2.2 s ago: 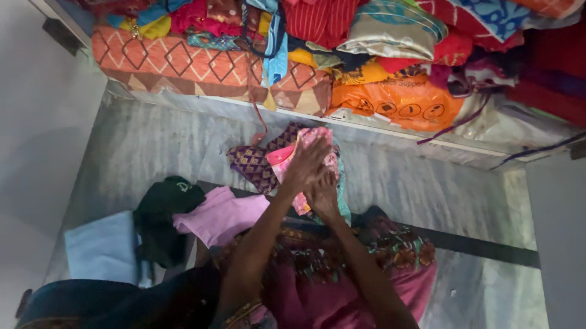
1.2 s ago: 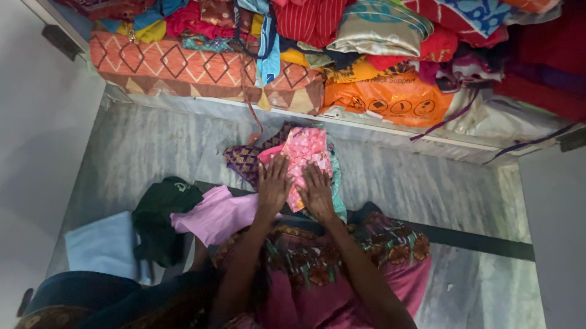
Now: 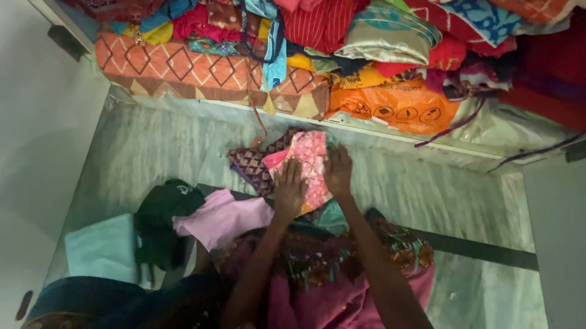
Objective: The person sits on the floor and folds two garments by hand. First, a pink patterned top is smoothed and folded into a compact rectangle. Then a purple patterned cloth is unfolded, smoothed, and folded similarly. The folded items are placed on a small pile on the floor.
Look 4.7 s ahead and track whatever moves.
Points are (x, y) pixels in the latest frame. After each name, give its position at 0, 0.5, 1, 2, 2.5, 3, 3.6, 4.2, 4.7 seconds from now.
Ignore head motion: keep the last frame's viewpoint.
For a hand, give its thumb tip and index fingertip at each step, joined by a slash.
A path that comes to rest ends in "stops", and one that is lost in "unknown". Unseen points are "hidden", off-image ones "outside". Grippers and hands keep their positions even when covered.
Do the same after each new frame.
left hand: (307, 181)/(299, 162) (307, 181)/(299, 164) (318, 179)/(312, 160) (282, 165)/(264, 147) (331, 186)/(321, 162) (302, 177)/(291, 160) (313, 163)/(308, 141) (323, 181)/(317, 160) (285, 171)/(262, 158)
right hand: (323, 159)/(330, 144) (296, 161)/(298, 142) (331, 175)/(341, 160) (321, 182)/(328, 165) (319, 188)/(329, 167) (320, 185)/(329, 168) stops

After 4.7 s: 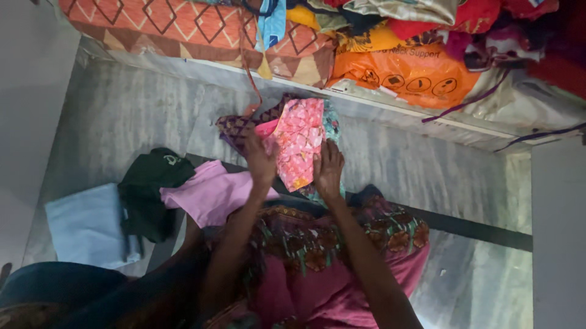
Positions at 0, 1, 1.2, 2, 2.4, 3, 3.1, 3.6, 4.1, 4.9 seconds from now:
pink patterned top: (295, 142) (366, 130) (357, 138) (303, 146) (301, 149) (303, 146) (303, 144) (302, 151) (298, 147) (305, 146)
left hand: (277, 142)/(252, 127) (297, 129)/(281, 110) (280, 127)/(283, 123) (276, 138)/(278, 129) (282, 147)/(271, 137) (318, 127)/(305, 102) (320, 123)/(311, 103) (308, 116)/(302, 113) (335, 155)/(333, 128) (300, 125)/(294, 117)
right hand: (316, 155)/(326, 140) (369, 152)/(377, 142) (375, 163)/(370, 147) (330, 162)/(340, 138) (351, 162)/(354, 156) (328, 165)/(340, 153) (329, 166)/(337, 156) (327, 169)/(334, 159) (332, 172)/(337, 158) (316, 174)/(316, 185)

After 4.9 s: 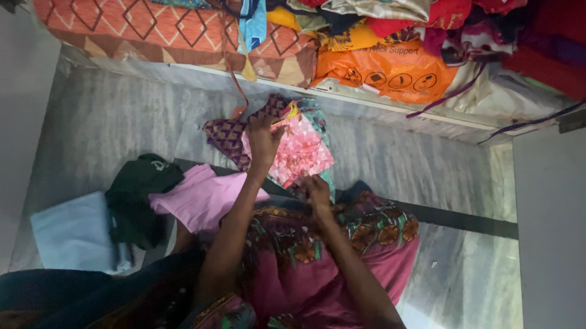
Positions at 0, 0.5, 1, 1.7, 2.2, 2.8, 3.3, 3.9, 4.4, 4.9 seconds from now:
pink patterned top: (291, 148) (291, 149) (282, 148) (277, 148) (282, 151) (282, 146) (283, 145) stops
left hand: (285, 128)/(278, 120) (280, 130)/(273, 126) (323, 158)/(318, 135) (307, 139)/(300, 113) (292, 130)/(285, 108) (288, 158)/(278, 136) (278, 143)/(267, 122) (281, 129)/(271, 106) (255, 138)/(239, 123) (264, 132)/(259, 121)
right hand: (305, 175)/(305, 186) (310, 184)/(307, 191) (306, 182)/(303, 191) (312, 175)/(318, 165) (292, 175)/(303, 153) (293, 173)/(310, 152) (293, 173)/(310, 153) (291, 174)/(309, 153) (282, 184)/(287, 161) (286, 178)/(296, 156)

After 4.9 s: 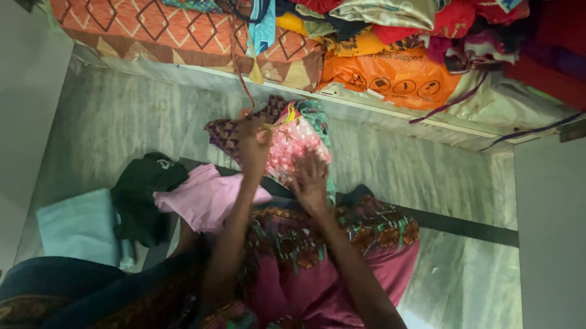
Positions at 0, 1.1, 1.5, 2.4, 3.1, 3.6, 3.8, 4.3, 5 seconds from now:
pink patterned top: (291, 148) (286, 155) (290, 155) outside outside outside outside hidden hidden
purple and gold patterned cloth: (228, 135) (228, 135) (228, 135) (228, 135) (228, 135) (228, 135) (228, 135) (228, 135) (268, 149)
left hand: (270, 131)/(265, 120) (277, 142)/(260, 119) (265, 139)/(254, 120) (244, 115)/(246, 100) (251, 116)/(252, 101) (257, 118)/(259, 108) (257, 121)/(260, 112) (255, 130)/(255, 117) (279, 144)/(261, 118)
right hand: (291, 177)/(301, 155) (294, 160)/(307, 147) (292, 157)/(296, 126) outside outside outside outside outside (294, 191)/(304, 168)

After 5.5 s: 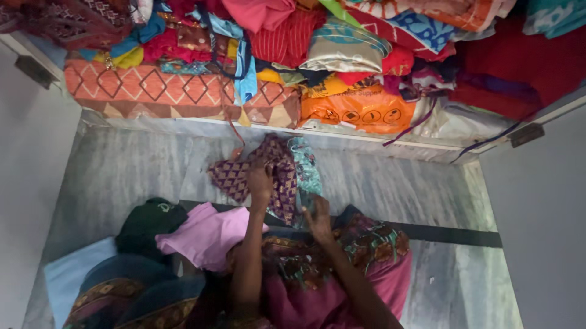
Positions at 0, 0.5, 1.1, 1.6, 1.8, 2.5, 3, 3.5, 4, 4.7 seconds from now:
purple and gold patterned cloth: (266, 178) (309, 185) (311, 181) (299, 175) (297, 169) (336, 157) (303, 172) (328, 183) (343, 190) (341, 185)
left hand: (269, 165)/(264, 159) (319, 193)/(317, 185) (297, 180)/(298, 168) (270, 166)/(270, 155) (278, 163)/(277, 144) (284, 152)/(296, 134) (315, 149)/(314, 146) (323, 156)/(323, 147) (327, 161)/(325, 154) (321, 190)/(318, 183)
right hand: (304, 207)/(312, 194) (340, 196)/(325, 192) (327, 198)/(322, 191) (359, 176)/(363, 166) (361, 190)/(366, 180) (371, 161)/(372, 158) (322, 181)/(350, 124) (348, 160)/(345, 151) (350, 160)/(347, 156) (369, 135)/(362, 133)

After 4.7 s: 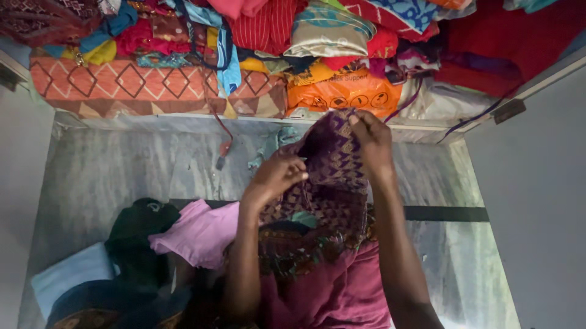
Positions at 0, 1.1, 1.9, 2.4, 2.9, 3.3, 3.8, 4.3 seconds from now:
purple and gold patterned cloth: (328, 169) (401, 131) (403, 114) (354, 166) (333, 186) (331, 190) (327, 190) (341, 166)
left hand: (307, 175)/(305, 168) (363, 193)/(341, 169) (349, 180)/(346, 153) (303, 154)/(303, 146) (319, 166)/(314, 154) (316, 162)/(318, 147) (318, 158)/(313, 146) (322, 156)/(316, 135)
right hand: (353, 118)/(347, 116) (538, 77)/(532, 68) (532, 75)/(527, 63) (455, 92)/(452, 85) (338, 141)/(331, 132) (329, 146)/(325, 137) (328, 151)/(324, 142) (358, 143)/(351, 124)

